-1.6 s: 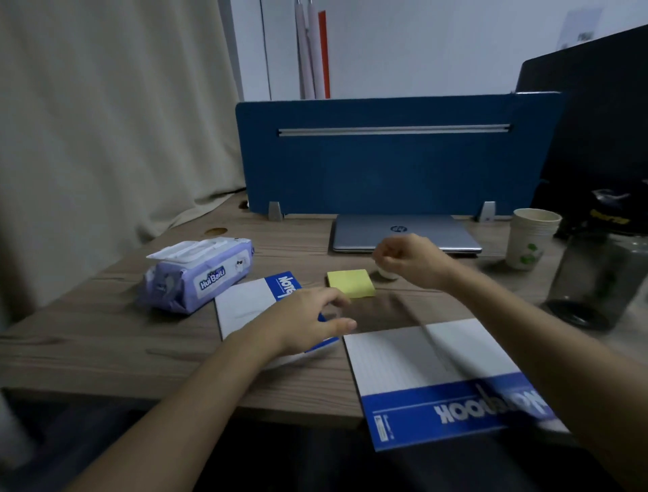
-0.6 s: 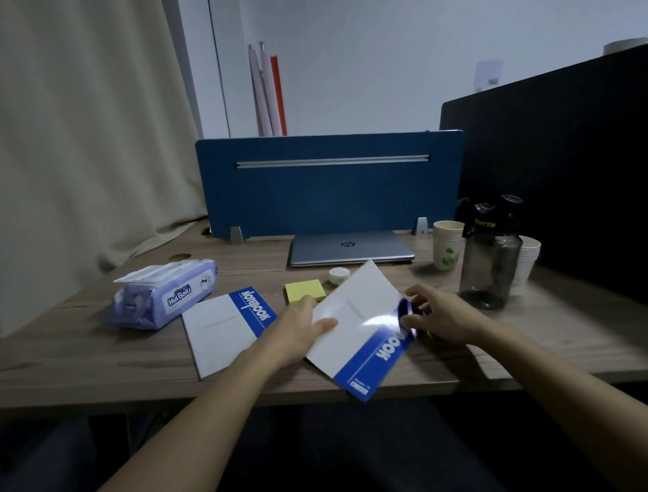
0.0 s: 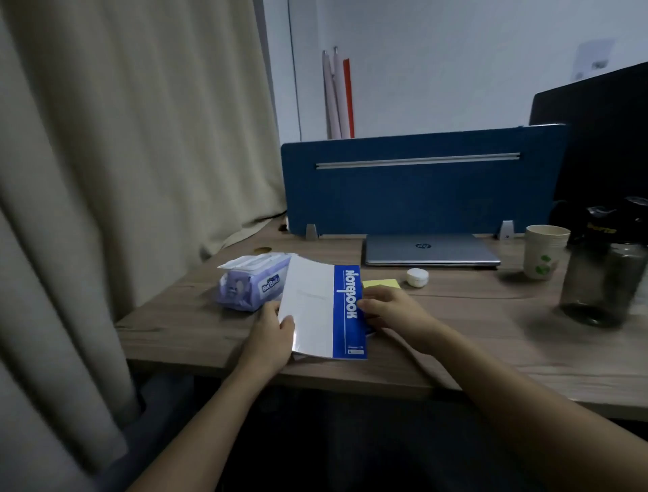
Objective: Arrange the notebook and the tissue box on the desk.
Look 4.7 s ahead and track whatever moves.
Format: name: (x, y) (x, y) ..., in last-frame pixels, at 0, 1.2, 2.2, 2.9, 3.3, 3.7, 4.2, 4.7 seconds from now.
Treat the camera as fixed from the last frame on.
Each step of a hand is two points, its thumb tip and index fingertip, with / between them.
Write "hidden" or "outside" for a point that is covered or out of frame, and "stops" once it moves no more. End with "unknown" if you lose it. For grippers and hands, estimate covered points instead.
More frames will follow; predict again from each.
white and blue notebook: (324, 309) (361, 333) (349, 262) (331, 263) (332, 263) (334, 255) (337, 256) (339, 249)
left hand: (288, 313)/(285, 309) (323, 313)/(320, 314) (330, 281)/(324, 265) (309, 276)/(304, 265) (313, 269)/(309, 266) (340, 268)/(322, 255) (326, 272)/(313, 258) (319, 260)/(314, 256)
right hand: (358, 302)/(357, 294) (383, 302)/(383, 305) (381, 290)/(375, 267) (350, 286)/(359, 257) (349, 277)/(356, 257) (332, 274)/(348, 260) (344, 270)/(360, 262) (356, 260)/(361, 256)

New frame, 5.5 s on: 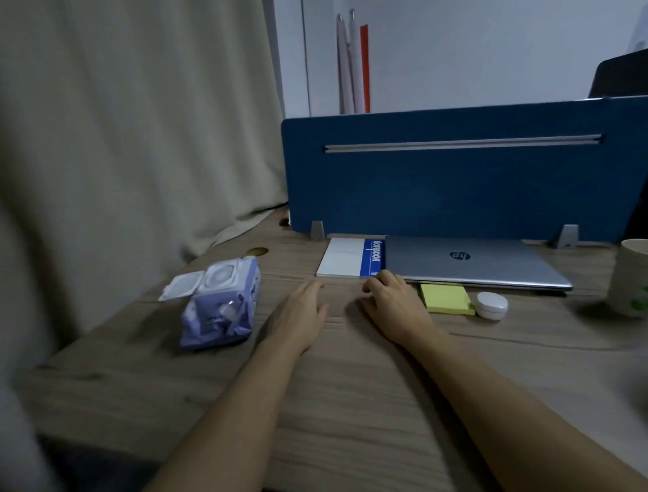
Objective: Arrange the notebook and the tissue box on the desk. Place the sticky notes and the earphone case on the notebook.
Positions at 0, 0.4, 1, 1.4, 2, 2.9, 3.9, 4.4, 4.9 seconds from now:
purple tissue pack: (223, 300) (223, 300) (223, 300) (228, 299) (239, 296) (303, 252) (306, 242) stops
left hand: (327, 302)/(324, 278) (289, 338)/(285, 308) (228, 338)/(171, 314) (239, 308)/(201, 257) (250, 300)/(241, 273) (291, 262)/(285, 240) (334, 290)/(323, 252) (392, 333)/(378, 292) (451, 324)/(434, 281)
right hand: (358, 297)/(362, 284) (324, 344)/(335, 319) (263, 349)/(275, 325) (270, 313)/(279, 302) (283, 303)/(281, 296) (356, 268)/(359, 264) (384, 289)/(385, 282) (486, 331)/(480, 313) (503, 318)/(509, 302)

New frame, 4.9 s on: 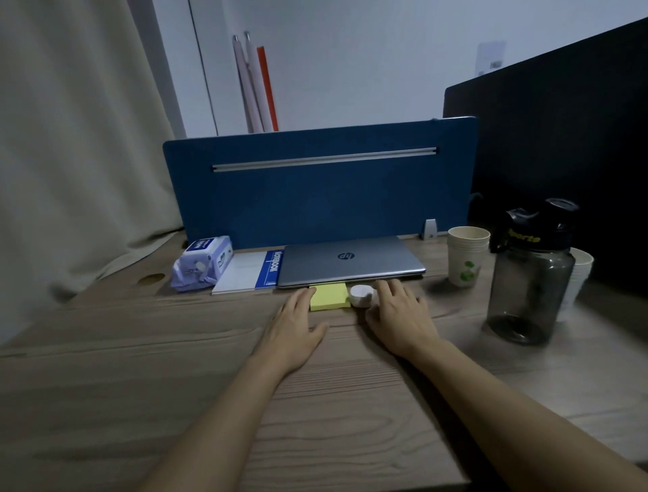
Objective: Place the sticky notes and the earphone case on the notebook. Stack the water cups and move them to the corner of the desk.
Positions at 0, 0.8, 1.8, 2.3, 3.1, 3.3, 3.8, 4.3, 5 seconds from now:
yellow sticky note pad: (329, 296) (334, 299) (271, 303) (246, 280) (260, 265) stops
white earphone case: (361, 295) (370, 292) (311, 298) (280, 274) (282, 266) (281, 267) (278, 269) (258, 276) (262, 275)
left hand: (328, 318)/(313, 282) (339, 310)/(331, 291) (276, 320)/(263, 287) (249, 295)/(237, 272) (259, 276)/(252, 264) (256, 276)/(253, 265) (243, 282)/(243, 274) (236, 287)/(237, 277) (296, 309)/(301, 295)
right hand: (368, 304)/(374, 290) (358, 303)/(362, 283) (306, 303)/(305, 285) (283, 281)/(277, 266) (287, 277)/(280, 258) (287, 276)/(280, 258) (282, 278)/(277, 261) (258, 279)/(261, 267) (328, 288)/(335, 273)

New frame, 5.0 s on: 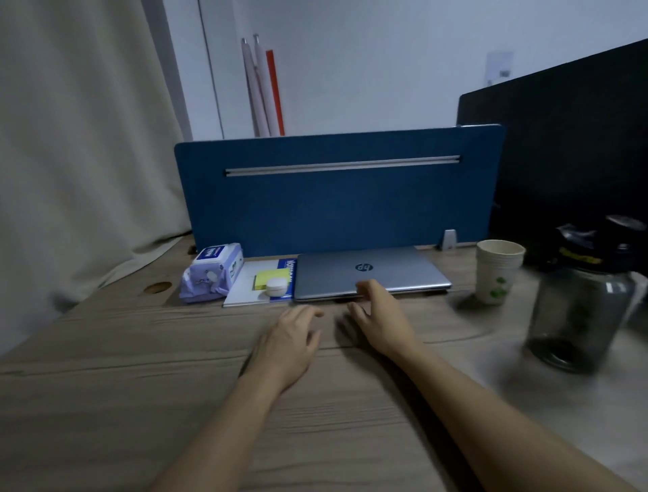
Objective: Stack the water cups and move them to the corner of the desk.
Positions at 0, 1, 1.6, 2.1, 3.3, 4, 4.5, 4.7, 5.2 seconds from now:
dark translucent water bottle: (582, 299) (582, 299) (477, 279) (417, 279) stops
stack of paper cups: (497, 271) (497, 271) (497, 271) (497, 271) (497, 271) (497, 271) (501, 282) (497, 281) (507, 280)
stack of paper cups: (638, 292) (638, 292) (638, 292) (638, 292) (603, 297) (545, 205) (518, 235) (516, 243) (523, 244)
left hand: (318, 327)/(323, 311) (542, 374)/(514, 328) (478, 324)/(450, 296) (410, 327)/(384, 307) (582, 333)/(560, 300) (528, 249)/(522, 215) (503, 266)/(508, 243) (500, 289)/(502, 256) (499, 325)/(499, 287)
right hand: (351, 304)/(358, 287) (596, 355)/(603, 337) (502, 330)/(498, 315) (470, 329)/(463, 317) (594, 327)/(599, 306) (543, 228)/(545, 212) (516, 248)/(523, 236) (510, 278)/(515, 261) (517, 303)/(519, 289)

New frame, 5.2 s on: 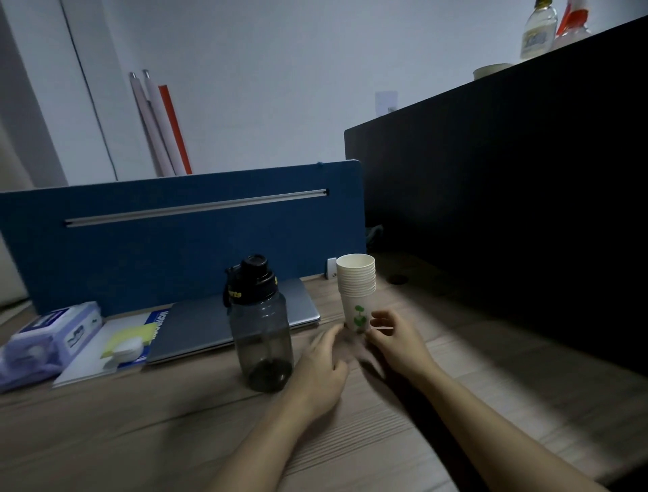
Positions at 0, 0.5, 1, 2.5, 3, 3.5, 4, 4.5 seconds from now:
dark translucent water bottle: (260, 326) (260, 326) (285, 319) (444, 303) stops
stack of paper cups: (357, 308) (355, 310) (355, 310) (355, 310) (349, 303) (324, 287) (313, 274) (310, 274)
stack of paper cups: (356, 275) (353, 277) (353, 277) (353, 277) (347, 272) (321, 261) (309, 251) (307, 249)
left hand: (343, 357)/(345, 318) (235, 393)/(242, 379) (271, 383)/(270, 339) (298, 380)/(306, 346) (274, 342)/(282, 320) (280, 315)/(286, 312) (280, 309)/(281, 314) (283, 310)/(281, 313)
right hand: (365, 330)/(367, 315) (289, 379)/(297, 352) (289, 360)/(305, 330) (373, 359)/(389, 339) (350, 318)/(357, 312) (327, 296)/(335, 296) (315, 285)/(325, 288) (318, 281)/(326, 285)

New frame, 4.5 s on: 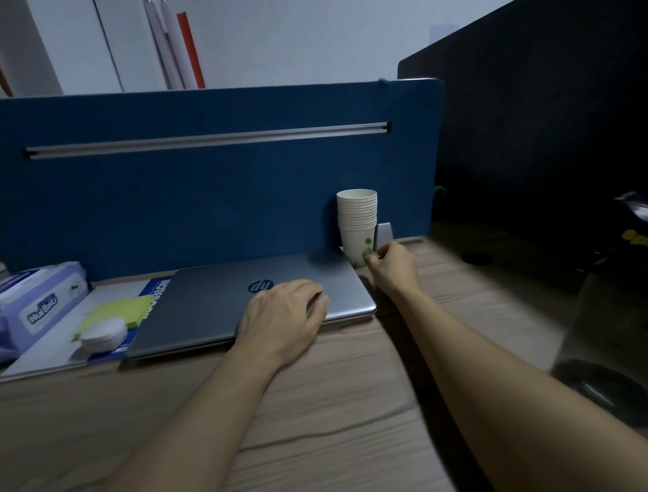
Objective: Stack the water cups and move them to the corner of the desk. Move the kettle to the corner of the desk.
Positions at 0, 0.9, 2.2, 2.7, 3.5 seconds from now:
dark translucent water bottle: (611, 325) (611, 325) (465, 249) (419, 224) (399, 211)
left hand: (322, 294)/(318, 296) (368, 436)/(359, 388) (324, 334)/(323, 297) (334, 314)/(335, 287) (344, 309)/(338, 284)
right hand: (367, 254)/(376, 259) (564, 392)/(560, 393) (462, 307)/(487, 284) (418, 268)/(438, 256) (403, 252)/(417, 245)

